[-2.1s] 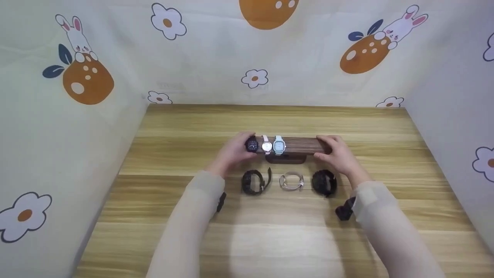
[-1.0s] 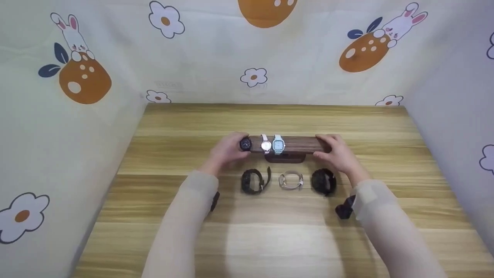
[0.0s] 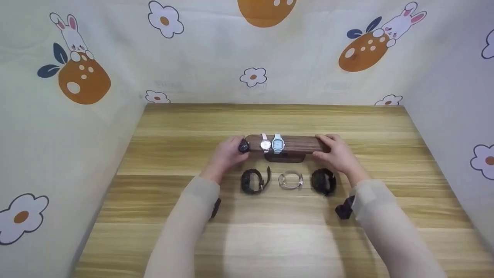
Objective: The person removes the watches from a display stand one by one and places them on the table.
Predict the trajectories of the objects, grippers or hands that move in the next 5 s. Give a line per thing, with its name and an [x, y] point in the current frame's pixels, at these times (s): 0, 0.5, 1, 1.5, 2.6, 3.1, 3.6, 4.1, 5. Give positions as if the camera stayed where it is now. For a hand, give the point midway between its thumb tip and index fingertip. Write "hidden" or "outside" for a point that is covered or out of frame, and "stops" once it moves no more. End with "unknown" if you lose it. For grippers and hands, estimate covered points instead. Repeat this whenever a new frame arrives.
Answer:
black-dial watch with dark slim strap: [244, 146] [238, 150] [237, 152] [243, 160] [251, 186] [255, 192] [257, 200] [257, 202] [256, 205]
left hand: [244, 148] [239, 151] [238, 153] [240, 162] [246, 190] [247, 195] [248, 203] [247, 205] [247, 207]

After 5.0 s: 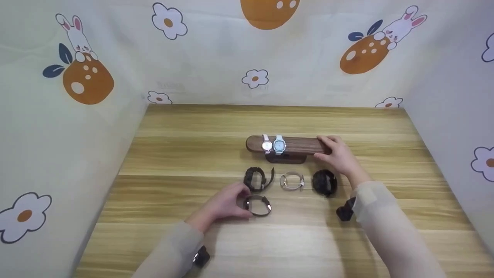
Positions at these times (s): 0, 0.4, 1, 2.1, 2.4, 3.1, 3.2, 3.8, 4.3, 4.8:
round-dial watch with pale pink strap: [266, 145] [266, 145] [266, 145] [266, 145] [266, 145] [267, 145] [267, 145] [262, 145] [253, 143] [250, 143]
left hand: [248, 208] [248, 195] [248, 168] [258, 149] [263, 148] [267, 147] [267, 147] [262, 146] [253, 146] [249, 147]

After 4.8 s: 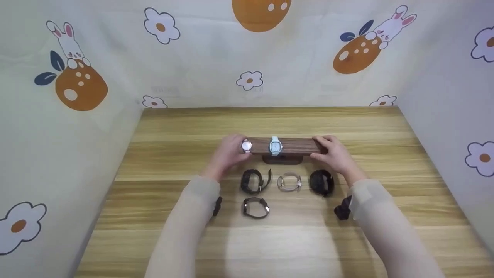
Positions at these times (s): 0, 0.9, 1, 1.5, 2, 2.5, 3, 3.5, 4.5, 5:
round-dial watch with pale pink strap: [246, 145] [240, 150] [240, 151] [251, 159] [267, 173] [276, 184] [284, 191] [289, 198] [293, 204] [292, 204]
left hand: [245, 149] [240, 154] [240, 155] [252, 161] [264, 174] [272, 186] [277, 195] [280, 202] [284, 206] [285, 197]

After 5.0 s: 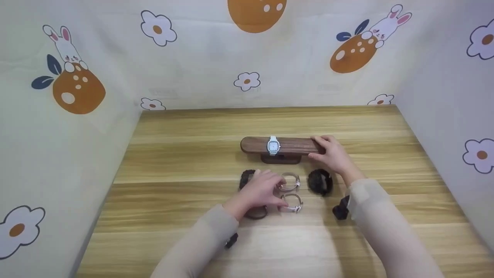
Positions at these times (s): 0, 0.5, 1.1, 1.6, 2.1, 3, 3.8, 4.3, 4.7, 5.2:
light blue square digital watch: [273, 146] [273, 146] [273, 146] [273, 146] [273, 146] [273, 147] [263, 147] [256, 147] [252, 147] [252, 147]
left hand: [284, 197] [281, 182] [274, 163] [270, 151] [271, 149] [275, 149] [263, 149] [257, 148] [253, 148] [252, 149]

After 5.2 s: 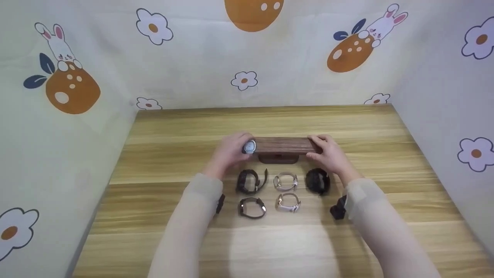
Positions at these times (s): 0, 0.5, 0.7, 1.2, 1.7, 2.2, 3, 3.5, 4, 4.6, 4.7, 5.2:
light blue square digital watch: [249, 147] [248, 146] [249, 147] [246, 148] [241, 148] [240, 150] [232, 151] [236, 160] [268, 175] [286, 187] [289, 188] [309, 195]
left hand: [249, 149] [248, 149] [248, 148] [246, 149] [241, 150] [240, 150] [233, 153] [237, 164] [263, 175] [281, 188] [284, 189] [301, 197]

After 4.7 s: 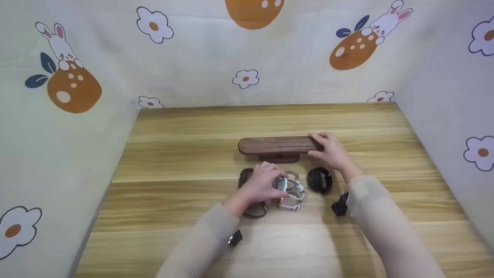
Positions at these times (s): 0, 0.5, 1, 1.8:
light blue square digital watch: [290, 188] [310, 195] [319, 202] [322, 203]
left hand: [285, 189] [302, 196] [312, 204] [313, 207]

